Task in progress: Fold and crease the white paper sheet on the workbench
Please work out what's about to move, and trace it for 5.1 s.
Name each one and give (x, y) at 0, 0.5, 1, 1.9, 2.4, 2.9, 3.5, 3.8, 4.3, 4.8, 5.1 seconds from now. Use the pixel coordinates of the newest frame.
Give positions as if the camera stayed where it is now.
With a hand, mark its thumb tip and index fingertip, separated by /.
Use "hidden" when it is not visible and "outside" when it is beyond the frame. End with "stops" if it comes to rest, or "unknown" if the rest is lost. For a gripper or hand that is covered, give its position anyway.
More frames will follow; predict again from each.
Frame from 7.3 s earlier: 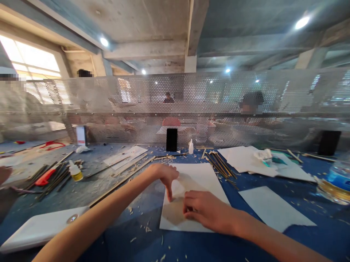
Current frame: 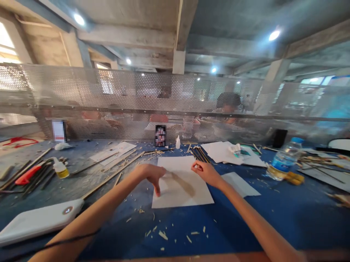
right hand: (190, 166)/(192, 169) (194, 167)/(195, 169) (191, 168)/(193, 171) (188, 176)/(189, 178) (187, 176)/(189, 178) (186, 177)/(188, 180) (187, 176)/(188, 178) (186, 178)/(187, 180) (187, 178)/(188, 179) (185, 180)/(186, 181) (187, 178)/(188, 179)

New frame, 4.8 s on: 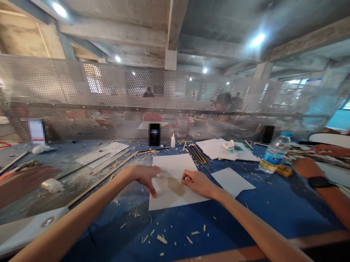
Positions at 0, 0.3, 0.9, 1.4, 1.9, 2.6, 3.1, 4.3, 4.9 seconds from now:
right hand: (183, 180)/(184, 181) (185, 178)/(186, 179) (183, 180)/(185, 180) (180, 183)/(180, 183) (180, 184)/(181, 184) (189, 175)/(189, 176) (182, 183)/(182, 183) (193, 172)/(193, 173) (185, 179)/(186, 179)

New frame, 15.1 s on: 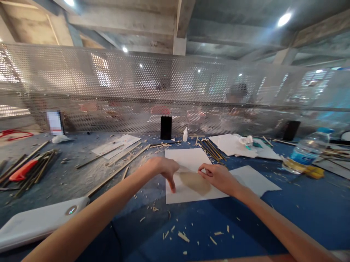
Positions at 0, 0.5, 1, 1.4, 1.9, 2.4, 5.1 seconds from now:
right hand: (199, 172)/(200, 173) (199, 174)/(199, 175) (199, 175)/(198, 175) (199, 175)/(198, 175) (197, 179)/(196, 179) stops

